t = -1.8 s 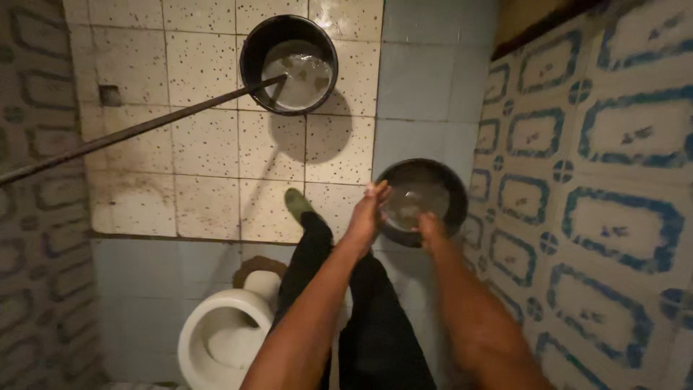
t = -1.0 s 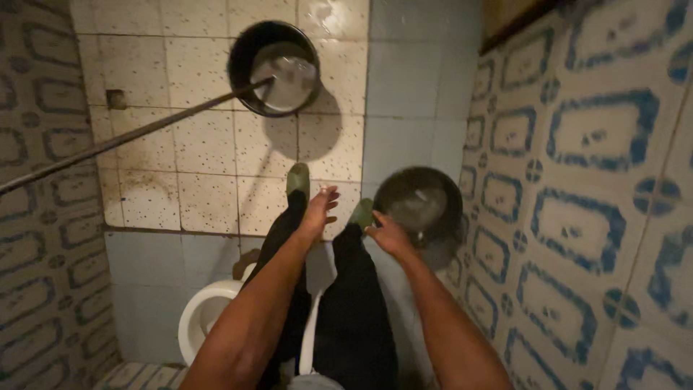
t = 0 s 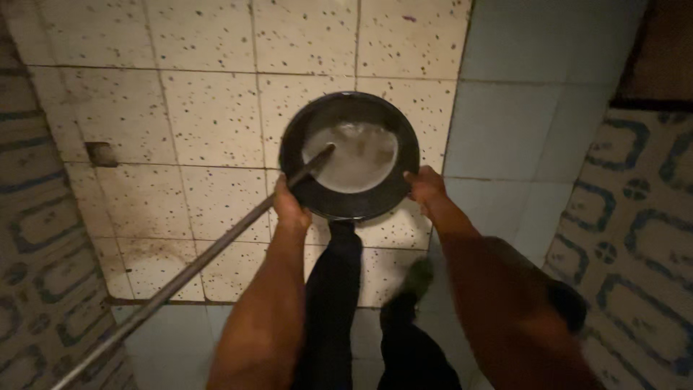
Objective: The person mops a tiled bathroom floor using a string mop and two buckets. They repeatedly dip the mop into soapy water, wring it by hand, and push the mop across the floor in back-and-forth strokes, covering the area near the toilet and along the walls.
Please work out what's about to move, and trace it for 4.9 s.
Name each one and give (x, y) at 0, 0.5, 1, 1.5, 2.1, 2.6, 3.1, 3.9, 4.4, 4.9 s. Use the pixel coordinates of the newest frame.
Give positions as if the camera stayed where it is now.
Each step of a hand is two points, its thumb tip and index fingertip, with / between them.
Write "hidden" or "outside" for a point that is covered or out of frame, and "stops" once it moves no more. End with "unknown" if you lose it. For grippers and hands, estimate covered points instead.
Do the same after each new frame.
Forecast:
black plastic bucket: (349, 156) (416, 162) (526, 197) (528, 198) (528, 205) stops
long-handled string mop: (211, 255) (278, 221) (423, 207) (519, 132) outside outside outside outside outside outside
left hand: (281, 176)/(295, 171) (338, 172)/(340, 171) (454, 177)/(455, 180) (490, 158)/(488, 166) (559, 112)/(549, 137) (568, 268)/(569, 231) (577, 246)/(574, 227) (639, 206)/(635, 196) (639, 207)/(625, 195) (610, 267)/(600, 231)
right hand: (403, 173)/(404, 174) (460, 189)/(460, 193) (542, 239)/(544, 247) (527, 245)/(527, 252) (515, 230)/(548, 197) (560, 197)/(546, 210) (586, 213)/(553, 205) (584, 252)/(554, 235) (557, 244)/(553, 227) (623, 249)/(668, 214)

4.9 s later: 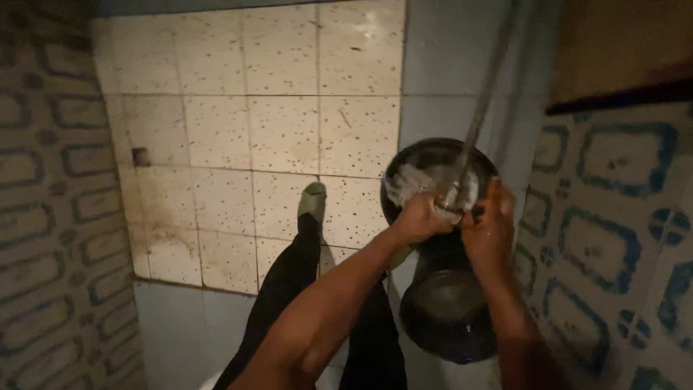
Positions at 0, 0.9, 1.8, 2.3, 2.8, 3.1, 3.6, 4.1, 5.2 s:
long-handled string mop: (476, 125) (145, 125) outside outside outside outside outside outside outside
left hand: (453, 227)/(450, 199) (79, 173)/(69, 145) outside outside outside outside outside outside outside
right hand: (467, 214)/(494, 181) (167, 129)/(180, 115) outside outside outside outside outside outside outside

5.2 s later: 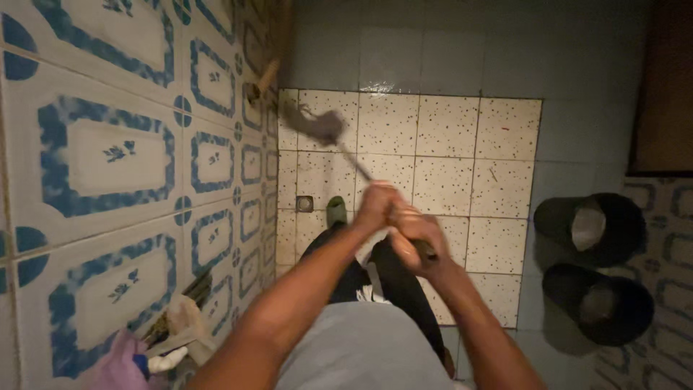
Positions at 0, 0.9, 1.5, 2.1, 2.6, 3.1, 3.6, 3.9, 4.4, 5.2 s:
long-handled string mop: (365, 174) (347, 165) (455, 220) (375, 202) (415, 214) (378, 200) (439, 221) (370, 203) (458, 210) (370, 205)
left hand: (399, 210)/(394, 207) (373, 187)/(369, 192) (476, 252)/(471, 247) (405, 229)/(399, 228) (435, 240)/(429, 237) (405, 239)/(402, 235) (471, 258)/(466, 254) (385, 224)/(398, 207) (310, 243)/(307, 234) (331, 232)/(327, 223)
right hand: (392, 233)/(408, 241) (370, 234)/(384, 236) (515, 268)/(513, 281) (408, 273)/(426, 272) (448, 264)/(453, 274) (405, 289)/(417, 293) (489, 283)/(493, 272) (414, 238)/(412, 220) (507, 255)/(505, 247) (394, 220)/(397, 218)

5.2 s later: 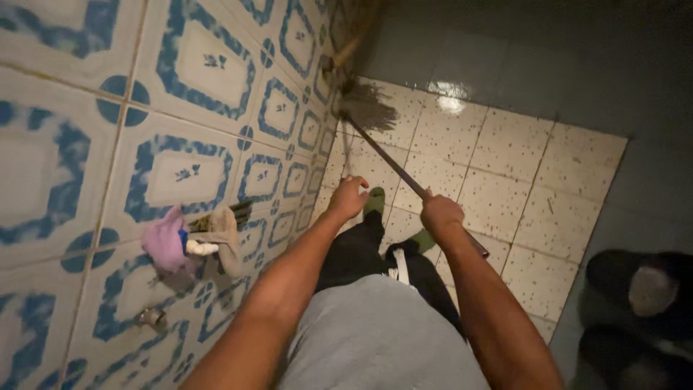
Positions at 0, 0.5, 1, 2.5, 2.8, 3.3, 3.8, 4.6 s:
long-handled string mop: (409, 179) (523, 219) (431, 178) (406, 206) (462, 223) (496, 199) (416, 184) (479, 215)
left hand: (365, 194)/(364, 185) (347, 200)/(346, 194) (328, 196)/(328, 190) (337, 203)/(338, 196) (348, 192)/(348, 187) (336, 204)/(336, 197) (343, 199)/(343, 192) (347, 201)/(348, 193)
right hand: (428, 197)/(433, 199) (569, 270)/(569, 267) (440, 200)/(445, 212) (430, 237)/(432, 225) (499, 280)/(497, 267) (504, 244)/(513, 239) (439, 212)/(435, 201) (498, 284)/(501, 279)

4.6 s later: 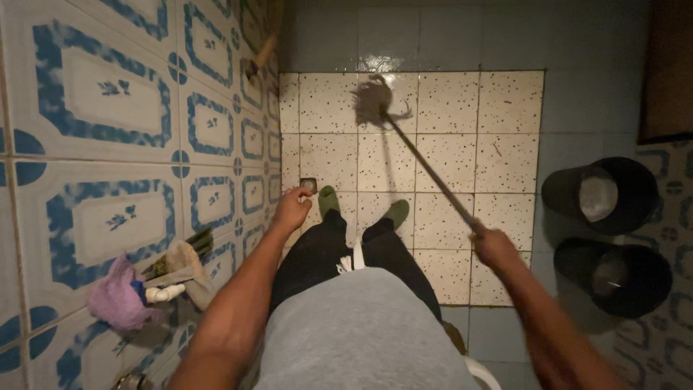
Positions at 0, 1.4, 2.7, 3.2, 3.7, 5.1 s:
long-handled string mop: (436, 179) (405, 160) (399, 179) (328, 150) (376, 129) (375, 174)
left hand: (308, 201)/(307, 194) (301, 200)/(299, 192) (293, 202)/(292, 195) (287, 197)/(287, 188) (300, 187)/(299, 181) (302, 200)/(300, 193)
right hand: (471, 237)/(473, 232) (431, 188)/(439, 200) (445, 219)/(455, 217) (346, 173)/(349, 181) (395, 163)/(395, 162) (419, 196)/(413, 188)

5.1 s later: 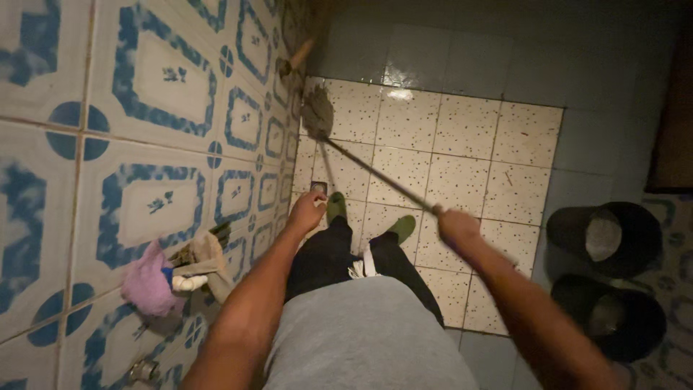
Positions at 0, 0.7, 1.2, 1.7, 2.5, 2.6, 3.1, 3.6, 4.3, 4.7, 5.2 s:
long-handled string mop: (401, 190) (349, 168) (447, 187) (452, 198) (346, 165) (344, 165) (421, 182) (500, 209) (396, 168) (526, 220) (418, 186)
left hand: (325, 206)/(323, 198) (315, 206)/(314, 198) (343, 195)/(341, 188) (317, 208)/(315, 201) (310, 216)/(309, 209) (310, 216)/(309, 209) (330, 195)/(328, 188) (328, 199)/(326, 191) (328, 197)/(325, 189) (340, 192)/(340, 186) (318, 201)/(316, 194)
right hand: (443, 217)/(436, 208) (363, 188)/(360, 190) (459, 228)/(454, 225) (467, 253)/(474, 239) (354, 197)/(357, 185) (343, 191)/(355, 194) (403, 223)/(407, 219) (565, 224)/(562, 234) (385, 210)/(389, 214) (581, 244)/(578, 251) (446, 203)/(446, 201)

